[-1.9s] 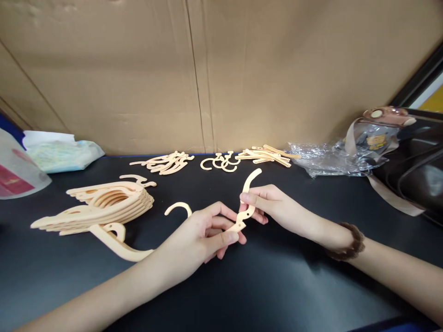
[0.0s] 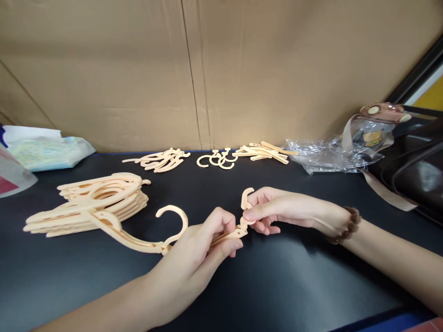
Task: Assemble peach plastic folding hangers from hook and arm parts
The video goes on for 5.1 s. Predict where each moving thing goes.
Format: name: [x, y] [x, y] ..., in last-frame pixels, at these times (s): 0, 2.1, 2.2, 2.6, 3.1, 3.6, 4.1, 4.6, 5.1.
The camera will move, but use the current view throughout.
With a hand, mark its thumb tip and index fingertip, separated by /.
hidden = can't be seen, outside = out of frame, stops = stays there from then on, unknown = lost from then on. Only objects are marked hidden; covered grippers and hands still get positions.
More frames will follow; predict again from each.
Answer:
peach folding hanger with hook: [161, 247] [215, 240] [214, 240] [216, 240] [233, 236] [227, 222] [225, 218] [243, 226] [240, 227]
peach notched hanger end piece: [245, 205] [278, 187] [277, 187] [273, 188] [258, 190] [255, 192] [255, 197] [253, 186] [241, 192]
right hand: [245, 221]/[250, 220] [276, 195]/[284, 209] [277, 195]/[282, 209] [274, 194]/[283, 204] [276, 191]/[276, 200] [260, 200]/[257, 200] [260, 228]/[246, 197] [269, 193]/[258, 198] [254, 201]/[251, 198]

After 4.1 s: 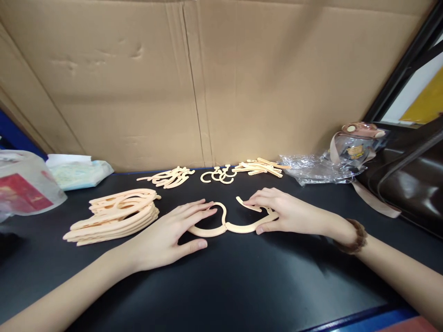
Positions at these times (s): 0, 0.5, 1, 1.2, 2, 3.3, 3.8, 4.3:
peach folding hanger with hook: [226, 226] [242, 234] [239, 234] [235, 234] [222, 233] [232, 239] stops
peach notched hanger end piece: [251, 207] [250, 197] [239, 203] [226, 209] [225, 211] [231, 211] stops
stack of folded peach hangers: [116, 217] [116, 217] [116, 217] [116, 217] [116, 217] [117, 217] [118, 218] [126, 216]
left hand: [205, 243]/[217, 211] [187, 222]/[209, 204] [197, 233]/[213, 219] [206, 241]/[215, 209] [200, 220]/[205, 214] [129, 207]/[129, 190] [142, 204]/[139, 191] [112, 222]/[140, 185]
right hand: [255, 234]/[243, 207] [264, 203]/[254, 208] [249, 210]/[248, 208] [244, 226]/[239, 215] [242, 244]/[235, 229] [244, 253]/[235, 233] stops

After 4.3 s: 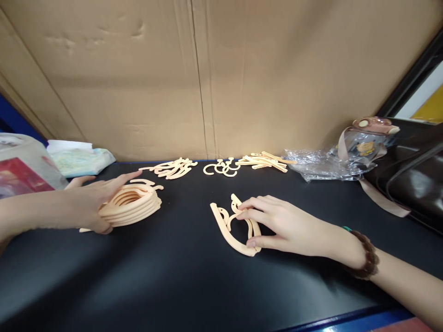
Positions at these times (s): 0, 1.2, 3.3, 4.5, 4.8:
peach folding hanger with hook: [235, 231] [235, 231] hidden [108, 229] [108, 229]
stack of folded peach hangers: [128, 204] [131, 192] [118, 192] stops
left hand: [114, 210]/[142, 174] [135, 184]/[143, 155] unknown
right hand: [249, 245]/[240, 226] [248, 246]/[238, 223] [245, 249]/[237, 238] [247, 251]/[240, 239] [248, 250]/[241, 238]

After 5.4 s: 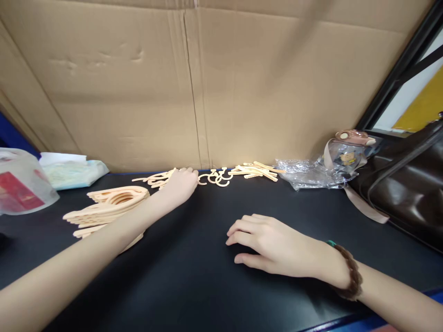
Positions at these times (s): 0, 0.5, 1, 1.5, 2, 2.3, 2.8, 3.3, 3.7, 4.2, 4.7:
peach notched hanger end piece: hidden [190, 180] [223, 226] [223, 228] [219, 231] [216, 232] [209, 230] [228, 241] [219, 245] stops
peach notched hanger end piece: hidden [162, 196] [228, 211] [227, 222] [224, 224] [219, 224] [215, 225] [226, 236] stops
curved peach hanger arm: hidden hidden hidden hidden hidden [260, 174] [255, 174] [224, 213] [212, 232] stops
curved peach hanger arm: hidden hidden hidden hidden hidden [256, 168] [251, 166] [215, 208] [219, 222] stops
peach hanger hook: hidden hidden hidden hidden hidden hidden hidden hidden hidden [224, 179] [228, 170]
left hand: [197, 179]/[196, 183] [193, 188]/[193, 186] [224, 230]/[223, 218] [223, 229]/[224, 223] [223, 229]/[217, 231] [217, 231]/[212, 231] [205, 235]/[215, 224] [227, 249]/[234, 234] [202, 201]/[207, 200] [210, 211]/[214, 210] [205, 203]/[207, 198]
right hand: [236, 262]/[230, 249] [236, 261]/[230, 248] [241, 237]/[235, 228] [256, 189]/[258, 171] [256, 169]/[256, 171] [261, 175]/[264, 174] [263, 171]/[263, 170] [230, 212]/[227, 210] [228, 215]/[225, 209] [220, 186]/[223, 185] [232, 184]/[234, 187]

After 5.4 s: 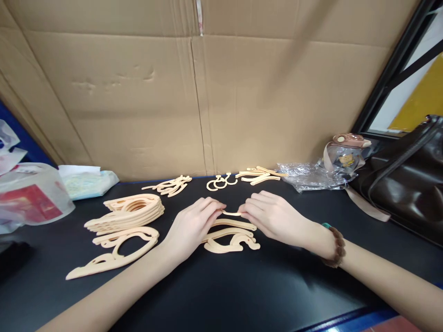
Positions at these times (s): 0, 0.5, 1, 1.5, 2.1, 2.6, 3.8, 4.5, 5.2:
curved peach hanger arm: [226, 231] [226, 231] [226, 231] [228, 232] [223, 210] [224, 203] [213, 214] [186, 226] [186, 226]
peach hanger hook: [232, 213] [235, 202] [241, 206] [265, 182] [258, 186] [256, 188] [253, 191] [241, 213] [241, 217]
left hand: [220, 212]/[225, 209] [235, 221]/[232, 221] [237, 230]/[237, 217] [218, 226]/[218, 230] [223, 211]/[220, 225] [223, 200]/[216, 214] [221, 212]/[217, 219] [230, 237]/[221, 240] [238, 238]/[227, 248]
right hand: [245, 214]/[244, 218] [245, 199]/[242, 200] [237, 216]/[236, 220] [260, 189]/[262, 190] [252, 192]/[252, 195] [247, 199]/[250, 199] [246, 200]/[247, 203] [239, 228]/[238, 224] [238, 232]/[240, 227]

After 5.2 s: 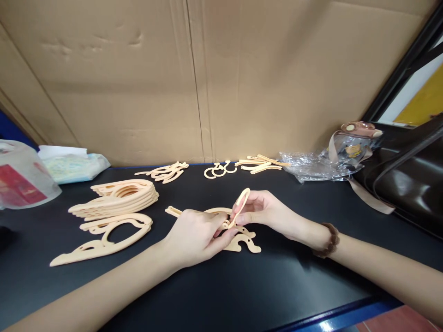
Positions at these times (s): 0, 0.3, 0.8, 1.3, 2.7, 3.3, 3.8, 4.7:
curved peach hanger arm: [179, 214] [176, 214] [174, 214] [174, 215] [160, 216] [166, 217] [166, 218] [169, 215]
curved peach hanger arm: [221, 210] [221, 210] [221, 210] [221, 210] [231, 205] [262, 193] [245, 181] [243, 205]
peach hanger hook: [239, 207] [239, 210] [238, 210] [239, 202] [216, 171] [223, 177] [221, 177] [223, 184]
left hand: [235, 228]/[223, 237] [234, 231]/[224, 232] [232, 227]/[219, 231] [231, 227]/[222, 223] [207, 192]/[213, 184] [214, 198]/[220, 194] [224, 205]/[220, 196] [223, 205]/[216, 210]
right hand: [236, 222]/[238, 216] [235, 224]/[237, 217] [233, 224]/[236, 218] [232, 217]/[240, 213] [251, 202]/[251, 204] [257, 172]/[245, 178] [263, 169]/[261, 175] [240, 203]/[238, 193]

